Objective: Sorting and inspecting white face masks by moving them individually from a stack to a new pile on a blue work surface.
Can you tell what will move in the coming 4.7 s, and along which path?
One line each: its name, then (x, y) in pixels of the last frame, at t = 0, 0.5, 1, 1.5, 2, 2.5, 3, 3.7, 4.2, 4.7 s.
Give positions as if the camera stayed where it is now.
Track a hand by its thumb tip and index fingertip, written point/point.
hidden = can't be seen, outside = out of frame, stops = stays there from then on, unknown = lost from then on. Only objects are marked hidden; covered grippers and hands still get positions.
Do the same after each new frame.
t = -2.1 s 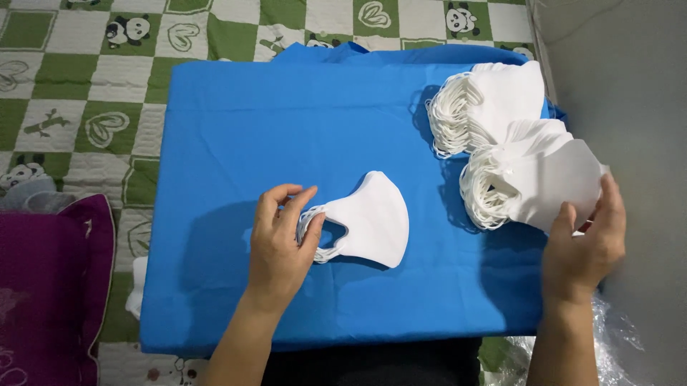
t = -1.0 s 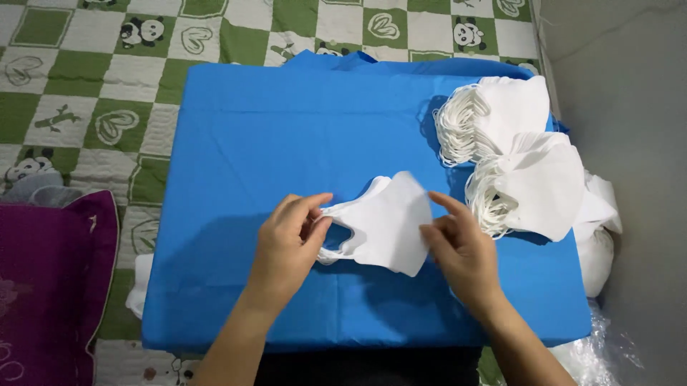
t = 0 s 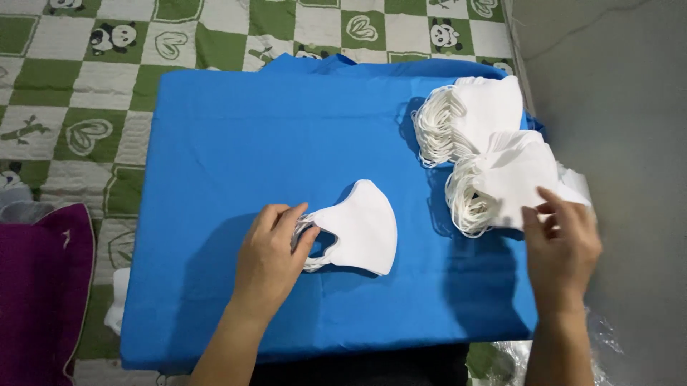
white face mask: (518, 188) (518, 189) (468, 228) (362, 227) (356, 229) (360, 220) (360, 220) (360, 220) hidden hidden
white face mask: hidden hidden (520, 187) (520, 187) (520, 187) (520, 187) (519, 189) (402, 242) (359, 228) (357, 231)
left hand: (313, 231)/(303, 204) (314, 230)/(303, 205) (366, 259)/(345, 185) (309, 222)/(314, 198) (302, 230)/(304, 204) (314, 232)/(307, 200) (315, 227)/(310, 197) (349, 265)/(348, 212) (304, 223)/(309, 199) (305, 236)/(310, 212)
right hand: (529, 211)/(539, 190) (526, 207)/(547, 201) (495, 263)/(537, 219) (400, 249)/(399, 223) (384, 249)/(382, 228) (491, 224)/(504, 198) (524, 208)/(546, 199) (430, 268)/(428, 232) (392, 246)/(392, 214) (384, 246)/(379, 225)

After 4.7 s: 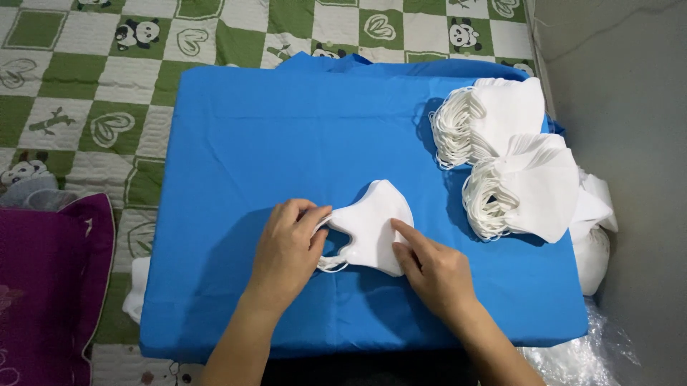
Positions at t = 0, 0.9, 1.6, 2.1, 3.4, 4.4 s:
white face mask: (542, 196) (539, 193) (483, 234) (386, 225) (378, 229) (378, 229)
white face mask: hidden hidden (542, 192) (542, 192) (542, 192) (509, 218)
left hand: (321, 232)/(327, 209) (326, 218)/(319, 190) (353, 248)/(350, 199) (327, 221)/(328, 195) (331, 222)/(320, 193) (346, 241)/(341, 203)
right hand: (399, 245)/(395, 224) (546, 210)/(572, 198) (500, 257)/(502, 231) (421, 241)/(414, 216) (562, 220)/(593, 199) (521, 239)/(555, 205)

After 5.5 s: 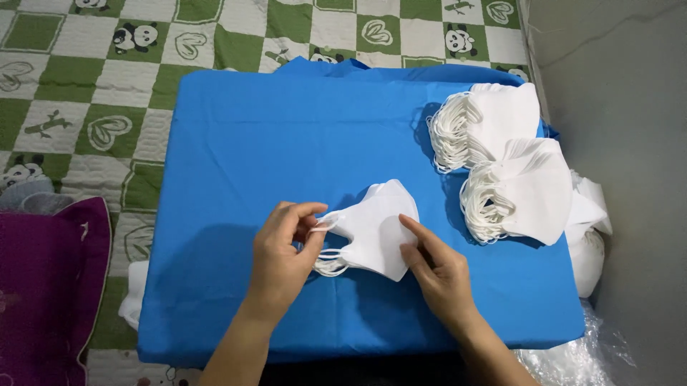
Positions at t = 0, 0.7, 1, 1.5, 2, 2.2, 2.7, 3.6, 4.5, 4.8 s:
white face mask: (535, 198) (535, 198) (535, 198) (536, 196) (539, 210) (461, 254) (377, 234) stops
left hand: (323, 227)/(325, 209) (332, 233)/(317, 196) (328, 224)/(316, 191) (326, 223)/(317, 192) (341, 232)/(337, 202) (345, 272)/(347, 193) (321, 226)/(324, 198) (334, 237)/(323, 201) (342, 231)/(326, 200) (341, 230)/(329, 199)
right hand: (405, 249)/(404, 218) (431, 249)/(435, 213) (562, 217)/(583, 199) (547, 215)/(565, 209) (562, 238)/(594, 203) (498, 300)/(511, 258) (408, 254)/(406, 227) (455, 249)/(466, 212) (533, 220)/(557, 206) (537, 221)/(549, 217)

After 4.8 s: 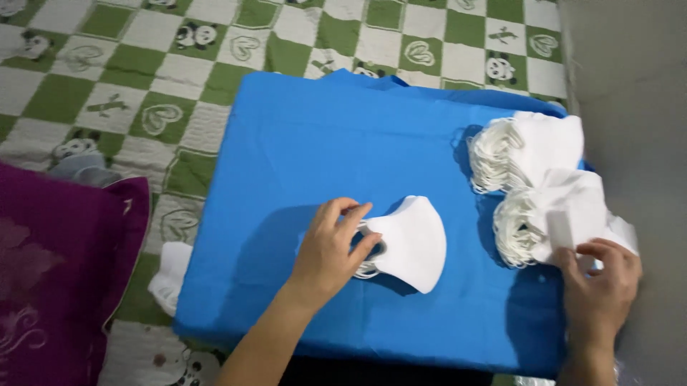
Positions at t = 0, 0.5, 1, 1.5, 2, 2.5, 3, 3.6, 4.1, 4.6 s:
white face mask: (572, 223) (525, 287) (448, 258) (410, 244) (415, 244) (415, 244) (415, 244) (415, 244) hidden hidden
white face mask: hidden (572, 229) (572, 229) (572, 229) (572, 229) (567, 230) (549, 262) (447, 248) (420, 243) (423, 246)
left hand: (376, 235)/(368, 204) (429, 315)/(426, 219) (378, 243)/(389, 223) (354, 236)/(361, 205) (373, 232)/(364, 200) (373, 231)/(368, 201) (391, 245)/(390, 212) (376, 236)/(382, 207) (363, 236)/(365, 207) (368, 235)/(359, 202)
right hand: (568, 253)/(581, 250) (520, 303)/(531, 302) (465, 286)/(471, 255) (436, 263)/(431, 243) (541, 254)/(549, 234) (569, 252)/(591, 244) (545, 288)/(575, 258) (465, 271)/(456, 254) (439, 262)/(434, 243) (498, 255)/(509, 230)

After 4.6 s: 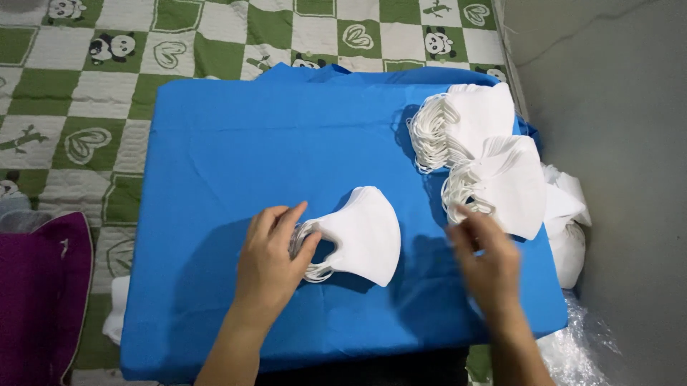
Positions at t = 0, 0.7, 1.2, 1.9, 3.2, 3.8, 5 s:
white face mask: (512, 194) (512, 194) (516, 197) (430, 294) (366, 230) stops
white face mask: hidden hidden hidden (512, 198) (512, 198) (509, 193) (435, 277)
left hand: (317, 235)/(303, 203) (315, 231)/(306, 203) (316, 232)/(309, 203) (391, 332)/(375, 219) (315, 237)/(299, 208) (312, 230)/(301, 201) (402, 289)/(390, 206)
right hand: (449, 232)/(455, 205) (518, 218)/(536, 210) (516, 222)/(540, 208) (448, 314)/(460, 245) (461, 230)/(464, 216) (509, 218)/(530, 208) (478, 298)/(479, 281)

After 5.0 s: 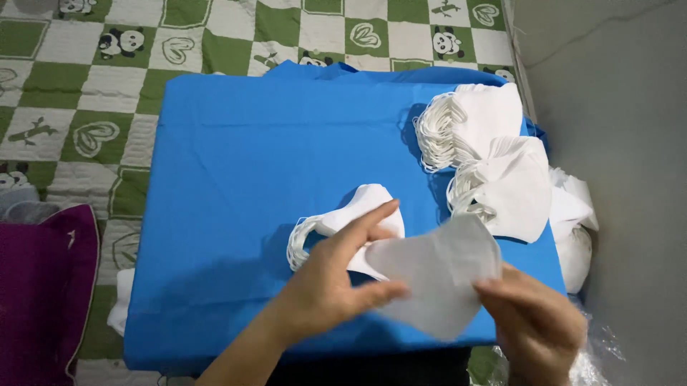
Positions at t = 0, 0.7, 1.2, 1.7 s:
white face mask: (440, 277) (364, 235) stops
left hand: (407, 289)/(395, 204) (315, 240)/(315, 207) (324, 230)/(315, 197) (357, 253)/(346, 201)
right hand: (483, 299)/(484, 283) (402, 244)/(395, 228) (518, 221)/(543, 202) (517, 229)/(553, 203)

